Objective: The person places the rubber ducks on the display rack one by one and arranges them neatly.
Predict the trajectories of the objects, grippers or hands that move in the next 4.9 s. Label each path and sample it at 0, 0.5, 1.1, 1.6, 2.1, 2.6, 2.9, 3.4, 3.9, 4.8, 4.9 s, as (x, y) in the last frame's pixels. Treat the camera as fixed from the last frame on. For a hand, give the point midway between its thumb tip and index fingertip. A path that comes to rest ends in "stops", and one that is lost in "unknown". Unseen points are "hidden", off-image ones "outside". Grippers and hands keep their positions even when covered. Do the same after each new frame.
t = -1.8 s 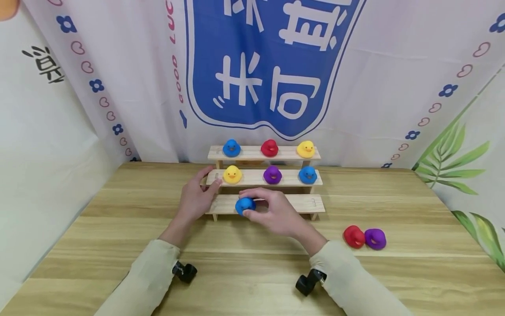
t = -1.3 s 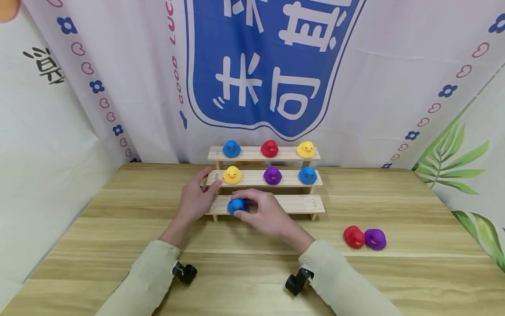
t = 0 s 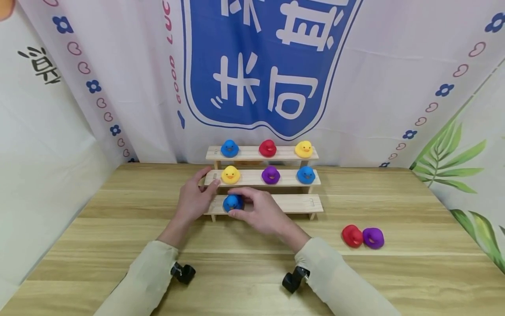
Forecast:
red rubber duck: (352, 235) (352, 235) (352, 235) (352, 235) (352, 235) (352, 235) (352, 235) (353, 235) (352, 232) (322, 205) (317, 205)
right hand: (222, 202) (232, 202) (251, 204) (283, 199) (309, 197) (335, 201) (341, 212) (342, 231) (340, 231) (312, 204) (307, 203)

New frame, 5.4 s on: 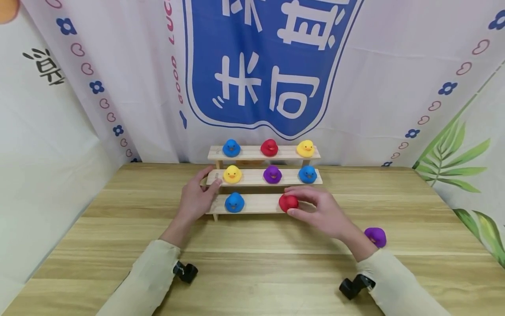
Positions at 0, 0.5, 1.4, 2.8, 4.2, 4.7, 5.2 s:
red rubber duck: (289, 203) (275, 203) stops
purple rubber duck: (376, 237) (376, 237) (376, 237) (376, 237) (374, 237) (371, 233) (368, 230)
right hand: (279, 203) (265, 202) (261, 203) (326, 201) (361, 233) (357, 230) (355, 226)

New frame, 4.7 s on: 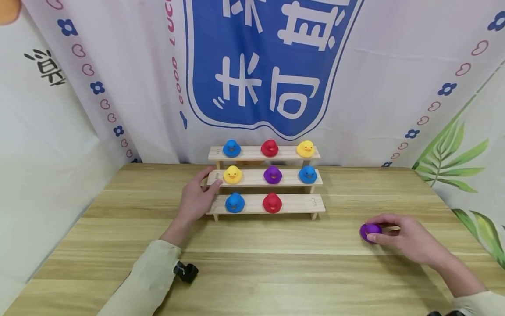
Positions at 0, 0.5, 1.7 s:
purple rubber duck: (371, 233) (368, 230) (324, 202)
right hand: (357, 230) (355, 226) (313, 202)

